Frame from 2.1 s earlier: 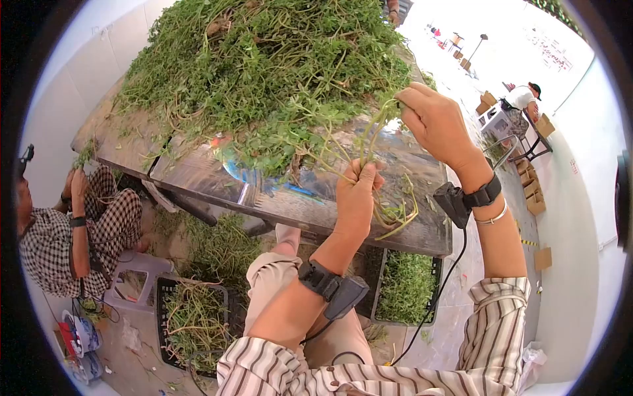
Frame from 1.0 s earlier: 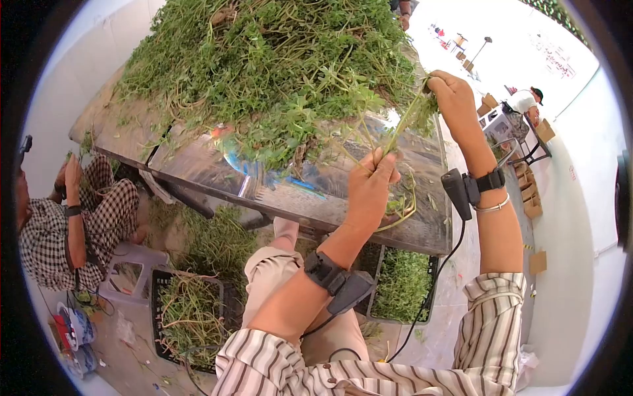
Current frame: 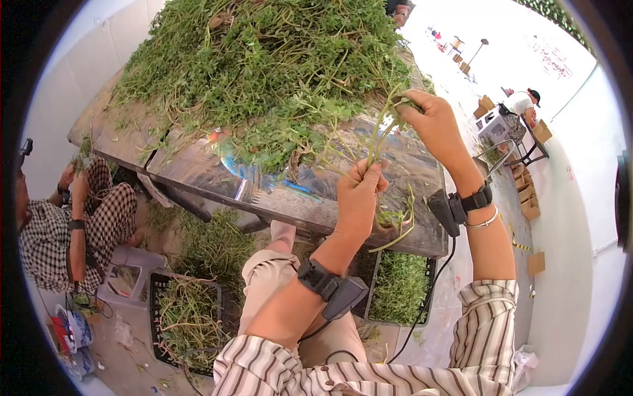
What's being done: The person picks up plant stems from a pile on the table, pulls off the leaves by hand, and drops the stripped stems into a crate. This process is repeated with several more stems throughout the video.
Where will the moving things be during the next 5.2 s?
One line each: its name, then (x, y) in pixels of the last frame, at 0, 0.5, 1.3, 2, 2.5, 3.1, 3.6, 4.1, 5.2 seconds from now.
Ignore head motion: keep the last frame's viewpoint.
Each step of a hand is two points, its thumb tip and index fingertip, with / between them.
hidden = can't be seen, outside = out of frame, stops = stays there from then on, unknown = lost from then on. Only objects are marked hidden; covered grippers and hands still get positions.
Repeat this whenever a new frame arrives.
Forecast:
branched green plant stem with reddish root: (371, 163) (367, 164) (369, 165) (369, 164) (370, 161) (363, 158) (345, 138) (359, 143) (342, 161)
left hand: (377, 164)/(385, 164) (373, 165)/(382, 165) (376, 165)/(385, 165) (377, 164)/(386, 165) (375, 162)/(383, 160) (370, 157)/(380, 156) (349, 139)/(357, 138) (368, 142)/(374, 141) (337, 138)/(346, 136)
right hand: (406, 108)/(401, 101) (434, 80)/(426, 79) (421, 114)/(415, 102) (433, 95)/(427, 96) (413, 107)/(408, 95) (401, 108)/(398, 95) (414, 106)/(416, 102) (433, 88)/(429, 89) (445, 268)/(452, 259)

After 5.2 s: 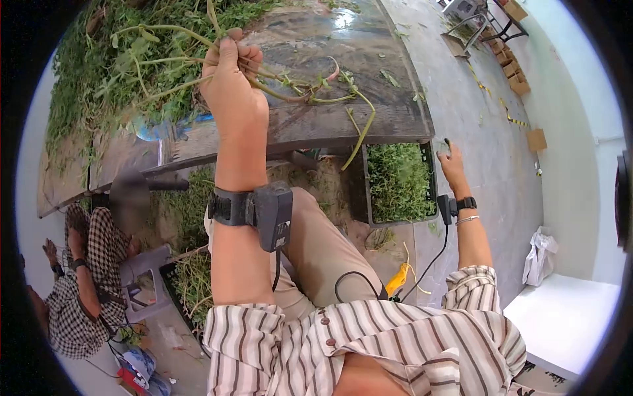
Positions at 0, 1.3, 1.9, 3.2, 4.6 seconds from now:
branched green plant stem with reddish root: (242, 64) (227, 57) (288, 80) (332, 85) (263, 41)
left hand: (223, 43)/(234, 35) (216, 45)/(229, 35) (281, 58)/(293, 57) (329, 70)/(327, 67) (264, 33)/(282, 34)
right hand: (440, 153)/(446, 141) (422, 136)/(422, 138) (396, 227)/(400, 211) (383, 167)/(400, 157) (463, 135)/(459, 124)

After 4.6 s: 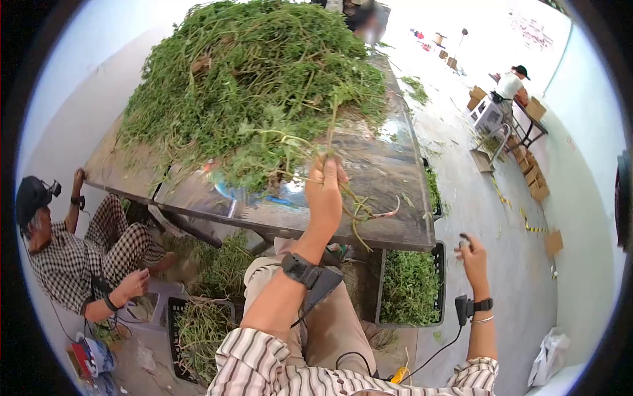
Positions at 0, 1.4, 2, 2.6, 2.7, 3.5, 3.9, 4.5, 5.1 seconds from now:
branched green plant stem with reddish root: (329, 163) (325, 159) (324, 159) (321, 159) (321, 160) (312, 165) (317, 164) (332, 161) (325, 162)
right hand: (463, 245)/(461, 236) (373, 125)/(381, 126) (407, 79)/(396, 79) (372, 117)/(364, 117) (374, 131)/(367, 127) (324, 140)/(298, 132) (319, 143)/(300, 138) (362, 98)/(360, 93) (322, 115)/(294, 113)

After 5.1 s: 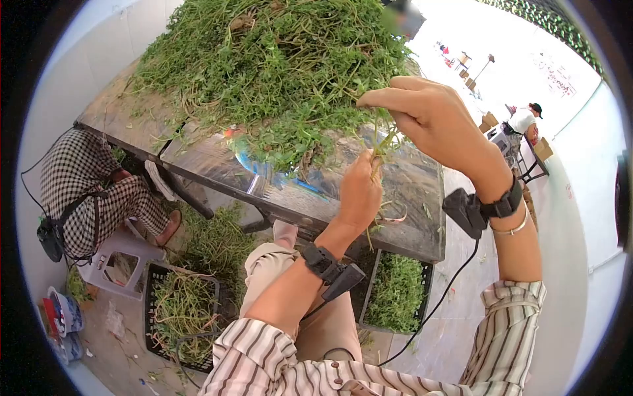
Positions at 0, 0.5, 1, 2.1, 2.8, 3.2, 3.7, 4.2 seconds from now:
branched green plant stem with reddish root: (378, 156) (379, 155) (376, 151) (361, 140) (361, 137) (359, 141) (361, 140) (364, 142)
left hand: (377, 165)/(375, 159) (378, 160)/(376, 156) (376, 159)/(372, 160) (362, 147)/(359, 151) (358, 148)/(358, 145) (355, 150)/(353, 150) (363, 152)/(364, 153) (361, 151)/(359, 150)
right hand: (403, 111)/(376, 100) (411, 114)/(400, 101) (424, 110)/(420, 103) (483, 69)/(472, 71) (389, 170)/(379, 162) (351, 182)/(345, 173) (357, 170)/(343, 155) (395, 105)/(388, 103)

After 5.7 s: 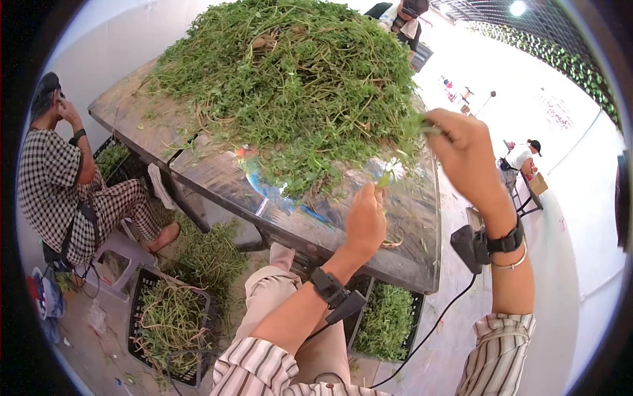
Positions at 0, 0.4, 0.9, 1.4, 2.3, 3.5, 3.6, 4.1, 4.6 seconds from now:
branched green plant stem with reddish root: (383, 184) (358, 186) (353, 182) (336, 181) (305, 166) hidden hidden hidden hidden
small brown root clump: hidden hidden hidden hidden hidden (331, 205) (331, 205) (336, 189) (238, 205)
left hand: (379, 194)/(376, 192) (360, 179)/(365, 178) (350, 165)/(359, 169) (326, 161)/(336, 167) (303, 147)/(315, 148) (217, 268)/(214, 246) (276, 250)/(276, 225) (329, 208)/(322, 192) (210, 240)/(211, 218)
right hand: (437, 133)/(430, 121) (484, 215)/(484, 210) (458, 300)/(464, 292) (403, 223)/(405, 219) (460, 313)/(460, 309) (424, 264)/(424, 258) stops

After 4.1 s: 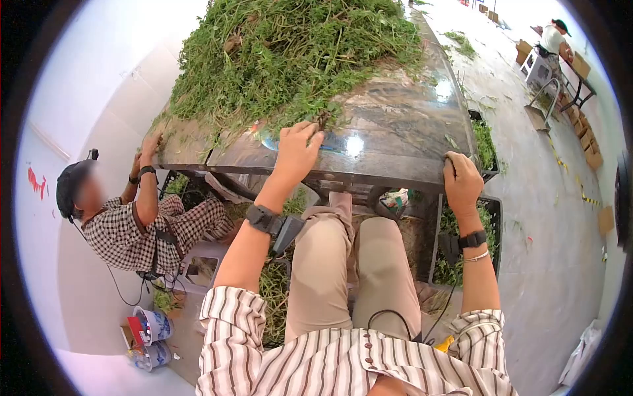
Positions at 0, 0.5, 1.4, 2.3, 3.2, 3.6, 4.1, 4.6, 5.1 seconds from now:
small brown root clump: (322, 119) (231, 162) hidden hidden hidden hidden hidden hidden hidden
leafy green plant stem: hidden hidden hidden hidden (376, 50) (379, 78) (401, 84) (418, 91) (434, 87)
left hand: (322, 136)/(317, 127) (220, 193)/(222, 179) (421, 261)/(437, 242) (345, 113)/(348, 101) (344, 115)/(350, 105) (352, 110)/(356, 99) stops
right hand: (451, 161)/(451, 154) (451, 162)/(450, 155) (451, 163)/(450, 157) (425, 90)/(422, 86) (387, 62)/(385, 57) (393, 90)/(391, 84) (417, 71)/(416, 69) (439, 76)/(449, 76) (450, 48)/(461, 46)

